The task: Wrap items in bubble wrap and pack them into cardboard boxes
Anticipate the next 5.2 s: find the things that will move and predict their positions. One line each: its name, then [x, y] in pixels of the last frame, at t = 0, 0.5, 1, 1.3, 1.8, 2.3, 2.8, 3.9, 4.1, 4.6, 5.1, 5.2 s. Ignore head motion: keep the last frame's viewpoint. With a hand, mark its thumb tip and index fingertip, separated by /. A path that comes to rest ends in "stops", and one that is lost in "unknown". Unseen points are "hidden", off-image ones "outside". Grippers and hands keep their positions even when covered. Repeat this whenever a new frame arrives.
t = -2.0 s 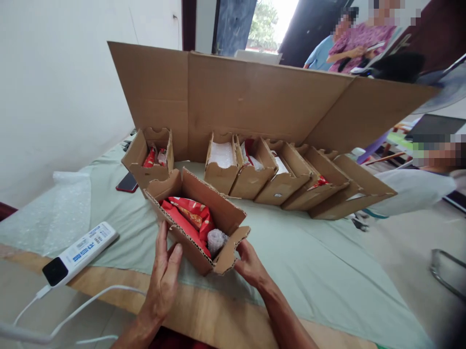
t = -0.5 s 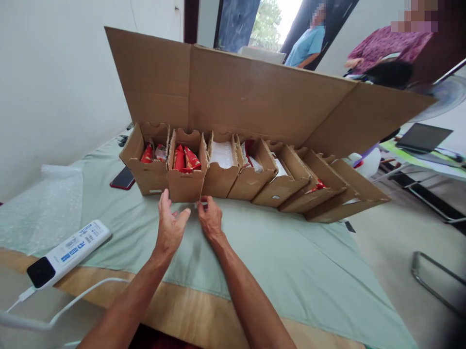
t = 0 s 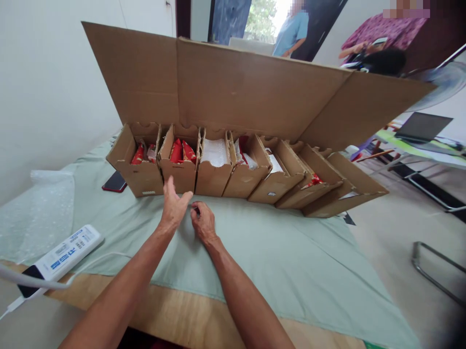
cardboard box with red and pink snack bags: [138, 161] [134, 162] [148, 222] [206, 233] [237, 203] [230, 201] stops
large bubble wrap sheet: [40, 213] [40, 213] [40, 213] [40, 213] [40, 213] [40, 213] [14, 213] [230, 279] [221, 280] [216, 277] [224, 290] [217, 282]
left hand: [191, 193]/[173, 176] [153, 269]/[147, 246] [114, 259]/[86, 240] [174, 264]/[159, 235] [207, 229]/[188, 201] [184, 279]/[189, 250] [193, 268]/[194, 252] [199, 275]/[190, 277] [196, 275]/[189, 279] [198, 269]/[187, 276] [192, 311]/[183, 341] [187, 320]/outside
right hand: [194, 211]/[190, 207] [143, 168]/[140, 160] [200, 231]/[196, 233] [266, 271]/[266, 228] [256, 234]/[258, 223] [158, 243]/[152, 247] [60, 221]/[60, 225] [284, 293]/[271, 290] [262, 316]/[253, 299] [261, 303]/[255, 301] [257, 241]/[256, 245] [255, 241]/[253, 237]

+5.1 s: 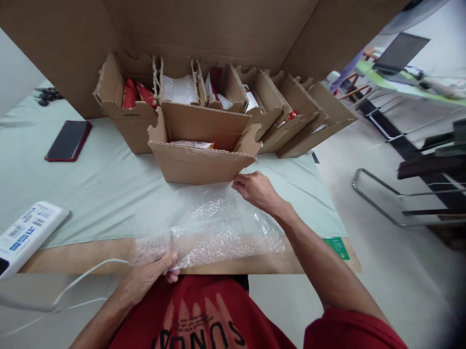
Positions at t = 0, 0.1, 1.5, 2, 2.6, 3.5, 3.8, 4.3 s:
large bubble wrap sheet: [208, 228] [201, 223] [211, 224] [203, 228] [201, 223] [200, 219] [206, 219] [206, 214]
left hand: [179, 248]/[176, 269] [175, 255]/[172, 279] [183, 187]/[160, 161] [151, 208]/[147, 193] [186, 218]/[187, 200] [164, 255]/[173, 230] [147, 238]/[155, 230] unknown
right hand: [237, 183]/[236, 188] [235, 184]/[234, 181] [237, 170]/[234, 159] [255, 201]/[255, 198] [227, 213]/[227, 194] [257, 241]/[247, 238] [269, 241]/[264, 227] [267, 224]/[263, 214]

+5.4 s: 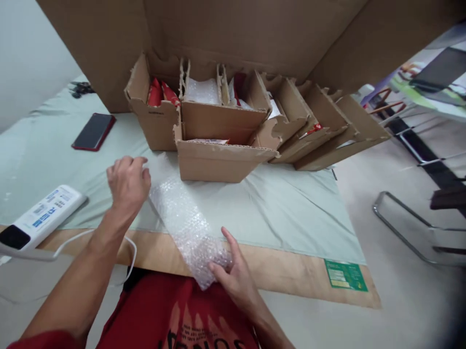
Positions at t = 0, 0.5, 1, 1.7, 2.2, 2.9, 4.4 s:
large bubble wrap sheet: [186, 221] [166, 217] [160, 199] [165, 204] [165, 200] [169, 207] [193, 224]
left hand: [146, 171]/[147, 161] [161, 252]/[170, 224] [158, 229]/[160, 211] [158, 236]/[163, 230] [155, 224]/[159, 219] [156, 217]/[156, 210] [186, 238]/[182, 210]
right hand: [215, 262]/[223, 228] [195, 249]/[189, 242] [182, 228]/[178, 211] [184, 236]/[180, 219] [184, 232]/[175, 224] [179, 232]/[171, 221] [192, 222]/[192, 216]

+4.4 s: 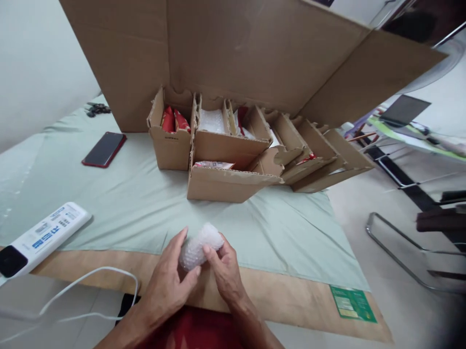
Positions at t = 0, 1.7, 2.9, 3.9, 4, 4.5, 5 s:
cardboard box with red and pink snack bags: [229, 171] [229, 171] [223, 233] [117, 155] [118, 156] [122, 132] [130, 124]
large bubble wrap sheet: [201, 247] [244, 165] [141, 167] [141, 167] [141, 167] hidden hidden
left hand: [192, 262]/[188, 231] [208, 238]/[216, 229] [183, 248]/[176, 229] [69, 185]/[79, 167] [102, 191]/[85, 174] [133, 162]/[109, 145] [143, 162]/[112, 145]
right hand: [201, 245]/[199, 239] [261, 162]/[251, 162] unknown

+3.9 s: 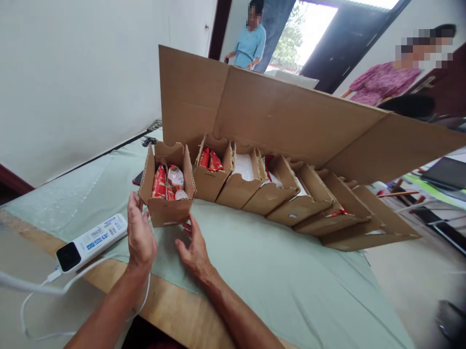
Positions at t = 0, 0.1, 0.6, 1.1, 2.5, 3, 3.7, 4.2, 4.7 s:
cardboard box with red and pink snack bags: [168, 184] [168, 184] [173, 166] [180, 161] [200, 179] stops
left hand: [135, 203]/[140, 189] [153, 211]/[142, 195] [176, 190]/[160, 174] [182, 191]/[161, 173] [241, 290]/[249, 280] [240, 290]/[248, 278] [242, 289]/[250, 280] stops
right hand: [178, 242]/[189, 214] [176, 243]/[188, 214] [174, 216]/[185, 193] [173, 213]/[183, 194] [373, 231]/[365, 226] unknown

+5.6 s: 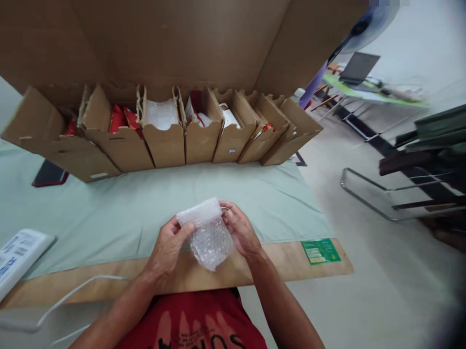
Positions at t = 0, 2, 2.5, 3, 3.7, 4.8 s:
long bubble wrap strip: [206, 231] [176, 235] [197, 214] stops
short bubble wrap strip: hidden hidden hidden hidden [199, 244] [191, 225]
left hand: [195, 220]/[191, 211] [162, 223]/[161, 227] [169, 227]/[166, 206] [189, 243]/[196, 225] [194, 233]/[190, 214] [167, 227]/[163, 210]
right hand: [223, 213]/[217, 207] [223, 228]/[218, 224] [289, 121]/[282, 120] unknown

